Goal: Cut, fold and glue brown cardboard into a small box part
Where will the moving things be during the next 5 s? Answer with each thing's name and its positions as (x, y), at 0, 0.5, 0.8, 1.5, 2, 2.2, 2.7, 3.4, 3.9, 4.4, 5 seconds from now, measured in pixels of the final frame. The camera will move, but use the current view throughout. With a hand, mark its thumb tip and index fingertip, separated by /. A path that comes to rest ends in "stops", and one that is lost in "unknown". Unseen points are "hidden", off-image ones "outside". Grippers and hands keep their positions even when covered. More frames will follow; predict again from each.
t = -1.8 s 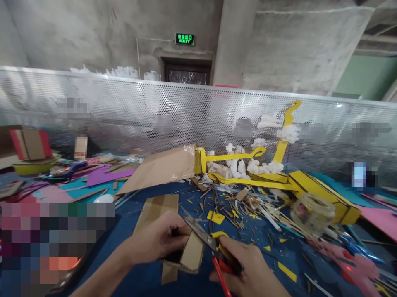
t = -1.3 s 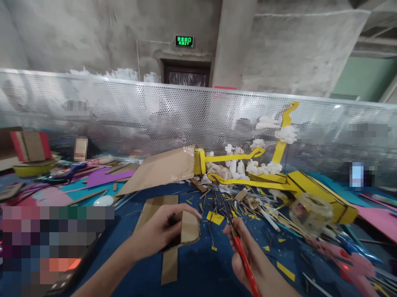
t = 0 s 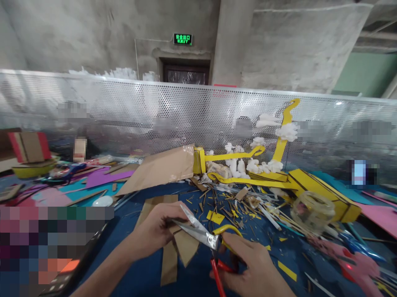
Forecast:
small brown cardboard box: (185, 241) (183, 239) (182, 244) (179, 246) (183, 250) (187, 256) (184, 251) (186, 241) (185, 234) stops
left hand: (190, 233)/(195, 234) (191, 228)/(194, 236) (196, 235)/(199, 242) (192, 240)/(186, 256) (193, 243)/(192, 253) (195, 249)/(195, 256) (197, 246)/(198, 257) (194, 234)/(196, 228) (193, 232)/(191, 224) (192, 229)/(190, 224) (191, 226)/(192, 222)
right hand: (216, 272)/(222, 262) (215, 290)/(224, 260) (222, 295)/(217, 248) (207, 287)/(226, 270) outside/(217, 256) (217, 293)/(213, 256) (208, 283)/(225, 270) (219, 275)/(217, 248) (224, 268)/(220, 254) (225, 266)/(221, 254) (220, 256)/(225, 259)

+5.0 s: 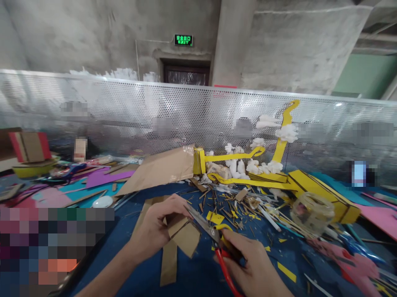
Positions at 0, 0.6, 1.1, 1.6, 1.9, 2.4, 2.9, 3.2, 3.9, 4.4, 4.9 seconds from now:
small brown cardboard box: (185, 234) (180, 225) (179, 228) (185, 225) (185, 224) (183, 242) (190, 227) (191, 230) (190, 232) (194, 236) (180, 232)
scissors with red and yellow handles: (218, 240) (243, 219) (245, 225) (229, 227) (220, 235) (231, 226) (212, 238) (213, 238) (215, 239) (226, 237) (235, 229)
left hand: (191, 226)/(192, 223) (193, 216)/(189, 210) (188, 204)/(185, 203) (192, 211)/(186, 205) (192, 211)/(188, 201) (198, 219)/(189, 207) (193, 214)/(191, 201) (196, 218)/(194, 209) (195, 216)/(194, 211) (200, 220)/(200, 217) (193, 207)/(190, 202)
right hand: (220, 257)/(225, 259) (246, 215)/(229, 234) (249, 221)/(228, 233) (223, 237)/(224, 227) (217, 249)/(216, 235) (224, 227)/(220, 223) (212, 257)/(211, 243) (218, 258)/(214, 246) (221, 255)/(214, 247) (215, 248)/(221, 245) (231, 238)/(220, 229)

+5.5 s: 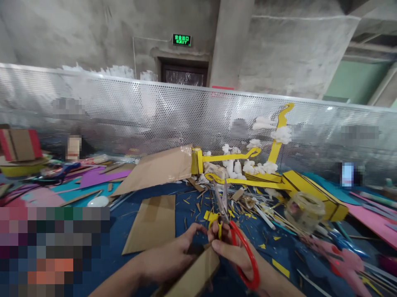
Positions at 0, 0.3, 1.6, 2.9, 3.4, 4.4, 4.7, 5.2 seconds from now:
small brown cardboard box: (194, 275) (182, 276) (205, 227) (189, 227) (189, 227) (194, 235) (192, 233) (191, 232)
scissors with red and yellow handles: (228, 226) (226, 232) (233, 226) (211, 235) (212, 235) (213, 245) (210, 240) (210, 240)
left hand: (216, 258)/(209, 241) (206, 266)/(205, 244) (191, 224)/(206, 211) (198, 219)/(196, 212) (198, 218)/(195, 214) (198, 223)/(199, 217) (196, 222)/(198, 216) (193, 221)/(194, 217)
right hand: (216, 243)/(216, 233) (216, 260)/(214, 245) (222, 231)/(216, 228) (215, 260)/(209, 234) (220, 258)/(216, 248) (211, 269)/(206, 231) (214, 268)/(208, 230) (210, 261)/(208, 252)

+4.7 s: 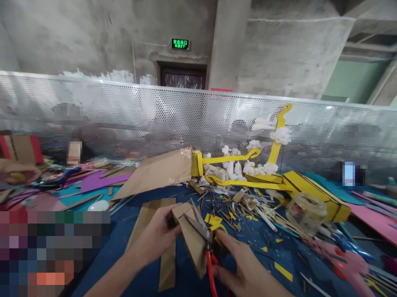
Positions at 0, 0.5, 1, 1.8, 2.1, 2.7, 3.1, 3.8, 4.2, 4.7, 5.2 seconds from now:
small brown cardboard box: (192, 237) (191, 237) (197, 245) (194, 242) (195, 247) (186, 221) (181, 212) (180, 218) (181, 220) (174, 212) (170, 210)
scissors with red and yellow handles: (210, 244) (210, 244) (216, 250) (210, 244) (214, 236) (232, 230) (229, 230) (213, 236) (214, 235) (224, 234) hidden
left hand: (195, 226)/(197, 219) (193, 225)/(193, 221) (194, 234)/(203, 230) (193, 232)/(196, 228) (198, 232)/(203, 227) (187, 207)/(186, 205) (190, 214)/(188, 205) (191, 222)/(188, 206) (191, 221)/(189, 208) (185, 210)/(183, 199) (178, 207)/(178, 196)
right hand: (214, 272)/(208, 234) (211, 266)/(208, 256) (209, 290)/(209, 239) (213, 268)/(207, 234) (217, 251)/(209, 240) (230, 230)/(221, 240) (224, 238)/(219, 234) (219, 254)/(214, 228) (221, 252)/(213, 229) (219, 240)/(216, 234) unknown

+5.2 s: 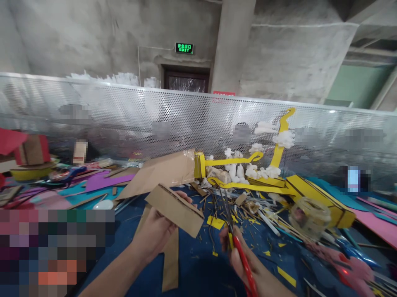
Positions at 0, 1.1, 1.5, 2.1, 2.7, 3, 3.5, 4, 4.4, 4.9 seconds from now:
scissors with red and yellow handles: hidden (218, 237) (219, 237) (222, 239) (217, 235) (218, 238) (219, 239) (224, 243) (220, 237) (218, 235)
left hand: (183, 207)/(182, 196) (187, 209)/(190, 199) (191, 212)/(189, 202) (190, 213)/(189, 202) (191, 213)/(190, 203) (192, 215)/(190, 203) (193, 215)/(191, 204) (192, 211)/(188, 201) (190, 208)/(187, 199) (186, 207)/(187, 199)

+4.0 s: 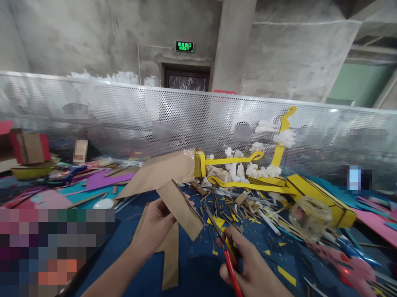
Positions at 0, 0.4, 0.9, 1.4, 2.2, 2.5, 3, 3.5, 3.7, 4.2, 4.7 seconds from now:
small brown cardboard box: (180, 210) (177, 207) (177, 207) (177, 207) (177, 205) (175, 204) (183, 211) (192, 225) (197, 235) (201, 241) (202, 243)
scissors with red and yellow handles: (224, 243) (220, 236) (218, 235) (218, 238) (217, 237) (214, 248) (230, 230) (231, 249) stops
left hand: (192, 210)/(188, 200) (189, 207)/(186, 199) (186, 206)/(187, 198) (187, 208)/(185, 200) (189, 205)/(186, 199) (184, 204)/(184, 198) (186, 206)/(183, 201) (195, 222)/(196, 214) (205, 231)/(203, 224) (211, 239)/(210, 237) (213, 241)/(209, 242)
right hand: (221, 267)/(222, 252) (225, 255)/(220, 239) (224, 255)/(219, 243) (226, 254)/(229, 260) (224, 253)/(225, 258) (215, 265)/(224, 273) (221, 234)/(223, 240) (232, 245)/(230, 250) (216, 243)/(212, 243) (217, 245)/(217, 254) (219, 249)/(218, 258)

